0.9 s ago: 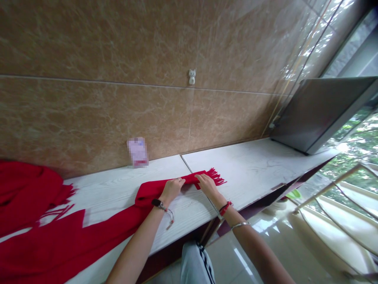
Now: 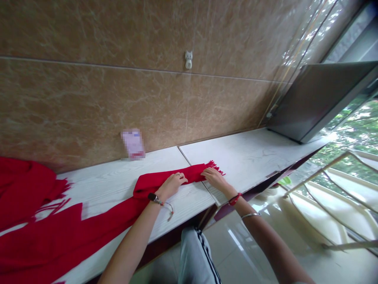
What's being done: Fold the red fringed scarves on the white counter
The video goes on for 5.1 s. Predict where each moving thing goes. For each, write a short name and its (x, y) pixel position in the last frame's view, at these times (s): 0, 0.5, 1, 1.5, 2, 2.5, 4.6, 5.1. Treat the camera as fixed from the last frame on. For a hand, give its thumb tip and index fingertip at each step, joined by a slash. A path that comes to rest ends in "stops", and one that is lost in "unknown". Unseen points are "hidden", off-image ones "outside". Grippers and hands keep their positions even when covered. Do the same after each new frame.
long red fringed scarf: (128, 211) (127, 212) (134, 204) (113, 208) (115, 210) (113, 213) (111, 217) (107, 219)
left hand: (178, 183)/(189, 183) (173, 185)/(186, 179) (136, 210)/(128, 191) (154, 200)/(161, 185) (165, 182)/(167, 179) (161, 178)/(168, 173) unknown
right hand: (205, 175)/(201, 176) (213, 175)/(206, 173) (197, 181)/(192, 173) (195, 186)/(188, 179) (188, 181)/(184, 176) (190, 176)/(186, 174) (189, 181)/(188, 168) (182, 174)/(179, 171)

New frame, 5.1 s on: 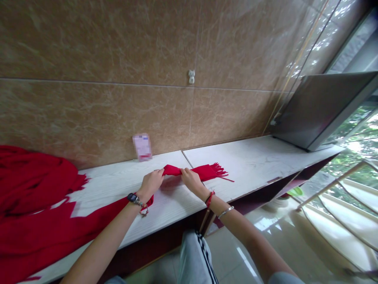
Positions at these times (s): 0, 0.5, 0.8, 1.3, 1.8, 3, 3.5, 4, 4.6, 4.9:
long red fringed scarf: (118, 207) (144, 200) (148, 198) (148, 198) (147, 198) (143, 197) (144, 193) (145, 193) (148, 194) (148, 194)
left hand: (163, 175)/(165, 171) (197, 163)/(202, 158) (205, 172)/(206, 166) (205, 176)/(208, 168) (204, 181)/(209, 171) (190, 175)/(200, 172) (189, 176)/(201, 175) (187, 178)/(201, 176) (205, 176)/(205, 168) (204, 176)/(203, 167)
right hand: (184, 174)/(182, 172) (215, 162)/(210, 154) (218, 170)/(211, 162) (219, 171)/(212, 164) (219, 175)/(213, 169) (211, 172)/(207, 166) (211, 172)/(207, 166) (211, 172)/(207, 167) (209, 173)/(205, 167) (208, 172)/(203, 166)

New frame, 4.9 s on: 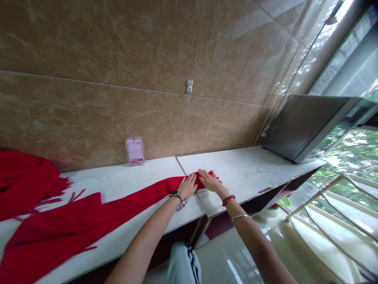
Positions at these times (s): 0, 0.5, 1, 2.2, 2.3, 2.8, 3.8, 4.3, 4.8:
long red fringed scarf: (137, 202) (137, 202) (130, 207) (147, 201) (148, 200) (148, 199) (113, 220) (112, 220) (110, 220)
left hand: (198, 185)/(196, 175) (190, 184)/(187, 173) (114, 218)/(107, 201) (21, 247)/(23, 227) (13, 255)/(22, 224) (44, 238)/(49, 219) outside outside outside
right hand: (201, 180)/(197, 174) (199, 178)/(196, 170) (168, 194)/(165, 185) (124, 224)/(116, 214) (126, 220)/(119, 212) (129, 215)/(122, 209) (131, 215)/(123, 209) stops

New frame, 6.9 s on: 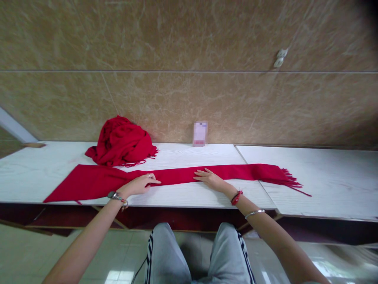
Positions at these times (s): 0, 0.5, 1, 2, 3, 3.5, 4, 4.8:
left hand: (150, 183)/(161, 183) (185, 179)/(189, 171) (179, 176)/(185, 170) (207, 174)/(211, 167) (208, 174)/(211, 167) (209, 174)/(210, 166) (208, 174)/(210, 166) (204, 178)/(204, 169)
right hand: (202, 180)/(193, 179) (202, 176)/(197, 168) (231, 174)/(227, 168) (272, 170)/(266, 165) (239, 170)/(237, 161) (237, 174)/(234, 167) (270, 170)/(264, 167) (218, 176)/(214, 168)

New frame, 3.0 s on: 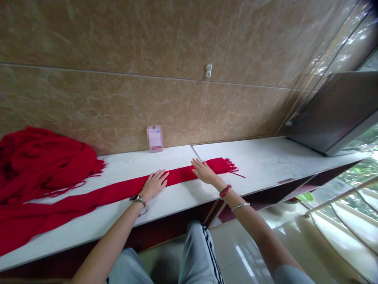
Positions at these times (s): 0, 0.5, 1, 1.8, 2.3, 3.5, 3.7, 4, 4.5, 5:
long red fringed scarf: (137, 187) (136, 186) (136, 187) (131, 189) (128, 190) stops
left hand: (166, 181)/(169, 173) (166, 181)/(168, 173) (166, 181)/(168, 173) (162, 187)/(161, 177) (155, 183)/(157, 175) (154, 184)/(156, 177) (154, 188)/(156, 178) (148, 190)/(155, 185) (142, 190)/(158, 182) (152, 185)/(157, 177)
right hand: (193, 171)/(191, 162) (194, 175)/(191, 168) (219, 165)/(215, 163) (176, 181)/(172, 174) (164, 182)/(160, 174) (163, 186)/(159, 177) (163, 187)/(157, 178) (168, 185)/(158, 184) (171, 184)/(158, 184) (165, 184)/(159, 179)

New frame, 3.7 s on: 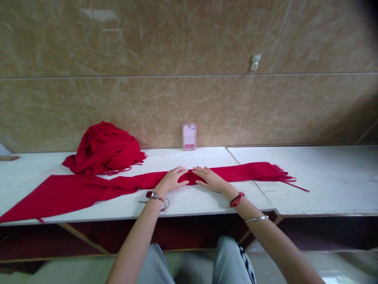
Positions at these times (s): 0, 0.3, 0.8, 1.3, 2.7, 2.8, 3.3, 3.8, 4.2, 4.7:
long red fringed scarf: (164, 177) (163, 178) (163, 178) (163, 178) (178, 173) (176, 174) (163, 176) stops
left hand: (188, 181)/(189, 172) (182, 182)/(189, 179) (176, 181)/(191, 176) (186, 177)/(190, 171) (184, 179)/(186, 170) unknown
right hand: (196, 182)/(191, 172) (202, 181)/(191, 178) (204, 180)/(191, 178) (199, 179)/(192, 173) (267, 170)/(260, 167) (273, 170)/(265, 166) (208, 175)/(205, 165) (215, 181)/(209, 173) (232, 178)/(219, 174) (238, 174)/(228, 167)

